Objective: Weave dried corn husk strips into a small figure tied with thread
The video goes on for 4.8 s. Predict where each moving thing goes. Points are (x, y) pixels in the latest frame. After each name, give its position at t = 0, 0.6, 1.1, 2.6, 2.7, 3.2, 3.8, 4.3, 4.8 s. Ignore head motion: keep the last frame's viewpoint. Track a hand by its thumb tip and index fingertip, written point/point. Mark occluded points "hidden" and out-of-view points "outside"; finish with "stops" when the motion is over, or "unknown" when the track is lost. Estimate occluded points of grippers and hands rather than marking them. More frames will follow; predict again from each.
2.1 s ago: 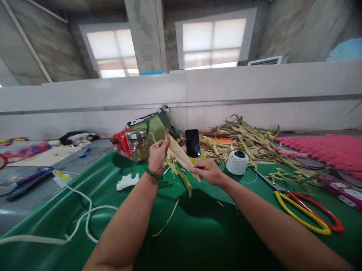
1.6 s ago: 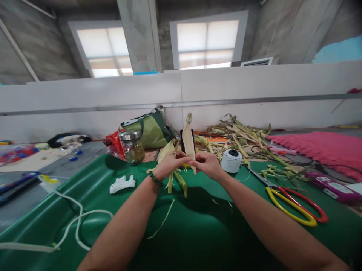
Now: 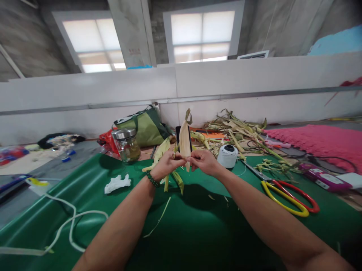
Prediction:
pale dried corn husk leaf: (185, 142) (181, 147) (157, 137) (184, 140) (185, 139) (183, 141) (183, 142) (181, 143) (190, 154)
bundle of corn husk strips: (167, 176) (162, 172) (155, 170) (169, 176) (169, 176) (168, 175) (167, 175) (167, 174) (163, 169)
left hand: (188, 162)/(187, 166) (176, 158)/(175, 161) (167, 148)/(161, 153) (189, 159)/(187, 162) (188, 159)/(187, 161) (186, 158)/(185, 160) (187, 159)/(186, 162) (185, 160)/(186, 163) (175, 156)/(176, 159)
right hand: (185, 159)/(191, 165) (185, 161)/(193, 167) (238, 122)/(239, 130) (186, 155)/(188, 160) (187, 155)/(189, 160) (188, 158)/(190, 163) (188, 158)/(189, 161) (187, 159)/(188, 163) (190, 159)/(194, 163)

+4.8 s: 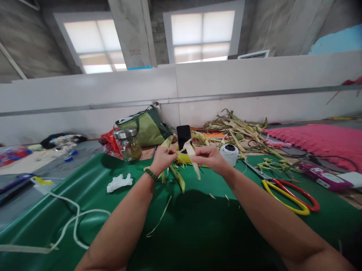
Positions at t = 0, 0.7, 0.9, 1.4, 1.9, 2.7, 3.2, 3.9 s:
pale dried corn husk leaf: (191, 154) (199, 138) (186, 146) (174, 145) (180, 138) (178, 161) (174, 164) (180, 186)
bundle of corn husk strips: (164, 169) (152, 159) (168, 170) (164, 162) (171, 172) (175, 168) (174, 170) (176, 184)
left hand: (176, 156)/(177, 158) (161, 145)/(163, 142) (183, 150)/(182, 153) (166, 136)/(166, 138) (180, 145)/(183, 149) (179, 141)/(178, 147) (178, 138)/(175, 147) (197, 161)/(187, 169)
right hand: (192, 159)/(195, 162) (197, 147)/(201, 150) (185, 161)/(190, 164) (193, 155)/(191, 150) (191, 158)/(189, 156) (182, 167)/(188, 172) (178, 175)/(184, 179) (186, 159)/(185, 156)

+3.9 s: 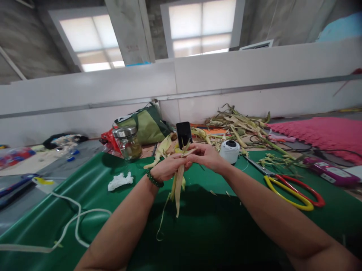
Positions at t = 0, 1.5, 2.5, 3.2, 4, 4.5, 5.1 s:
pale dried corn husk leaf: (179, 183) (182, 179) (181, 178) (178, 185) (176, 164) (173, 167) (172, 167)
bundle of corn husk strips: (175, 181) (178, 179) (179, 178) (176, 184) (175, 163) (172, 167) (172, 166)
white thread: (245, 167) (245, 167) (245, 167) (245, 167) hidden hidden (238, 152)
left hand: (196, 157)/(186, 166) (197, 151)/(195, 158) (196, 151)/(196, 160) (197, 153)/(197, 163) (173, 136)/(173, 142) (174, 137)/(173, 143) (177, 139)/(175, 145)
right hand: (186, 156)/(184, 153) (195, 142)/(196, 145) (194, 144)/(197, 148) (191, 148)/(194, 153) (208, 139)/(208, 142) (220, 148)/(219, 149) (239, 165)/(238, 168)

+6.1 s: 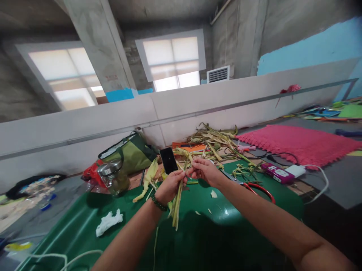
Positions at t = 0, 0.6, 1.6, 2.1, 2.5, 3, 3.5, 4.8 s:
pale dried corn husk leaf: (178, 203) hidden hidden hidden hidden hidden hidden (197, 246)
bundle of corn husk strips: (176, 201) (161, 196) (176, 198) (190, 198) (163, 191) (158, 206) (177, 187) (196, 237)
white thread: (188, 170) (185, 180) (190, 182) (185, 188) (179, 182) (179, 183) (182, 180) (206, 181)
left hand: (191, 171)/(188, 177) (184, 178)/(179, 188) (192, 185)/(190, 194) (187, 192)/(183, 199) (182, 183)/(177, 189) (177, 183)/(176, 192) (182, 185)/(186, 189) (192, 206)/(191, 205)
right hand: (189, 164)/(192, 166) (186, 182)/(187, 186) (187, 183)/(189, 189) (185, 186)/(187, 192) (184, 186)/(187, 191) (181, 187)/(186, 192) (184, 179)/(184, 185) (188, 198)/(190, 202)

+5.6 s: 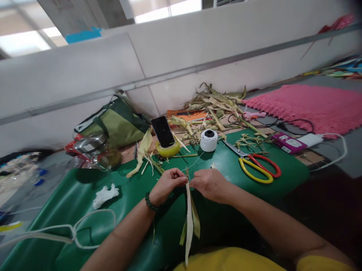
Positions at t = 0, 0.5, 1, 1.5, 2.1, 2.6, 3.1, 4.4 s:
pale dried corn husk leaf: (189, 220) (197, 218) (192, 223) (185, 220) (200, 212) (194, 209) (177, 214) (188, 219)
bundle of corn husk strips: (190, 213) (193, 213) (193, 215) (186, 211) (198, 207) (193, 204) (187, 208) (193, 210)
left hand: (192, 178)/(184, 179) (193, 180)/(185, 180) (190, 181)/(188, 183) (186, 179)/(188, 183) (183, 177)/(187, 179) (188, 169)/(185, 176) (192, 181)/(189, 181) (196, 178)/(192, 182)
right hand: (192, 183)/(194, 188) (192, 180)/(194, 183) (193, 179)/(188, 181) (191, 176)/(190, 180) (201, 177)/(202, 181) (200, 181)/(200, 185) (202, 179)/(203, 183) (199, 182)/(200, 186)

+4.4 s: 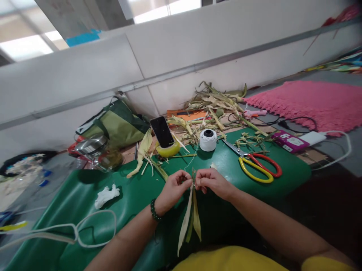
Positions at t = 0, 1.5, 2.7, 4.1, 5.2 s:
pale dried corn husk leaf: (186, 220) (194, 215) (206, 225) (202, 215) (187, 215)
bundle of corn husk strips: (191, 211) (200, 209) (206, 216) (202, 208) (193, 211)
white thread: (192, 160) (206, 160) (202, 164) (204, 165) (200, 164)
left hand: (194, 179)/(190, 182) (192, 180)/(192, 180) (188, 174)/(184, 167) (188, 180)/(187, 190) (198, 177)/(194, 182)
right hand: (197, 183)/(198, 186) (201, 179)/(197, 177) (194, 175)/(194, 179) (202, 173)/(204, 178) (199, 170)/(198, 172)

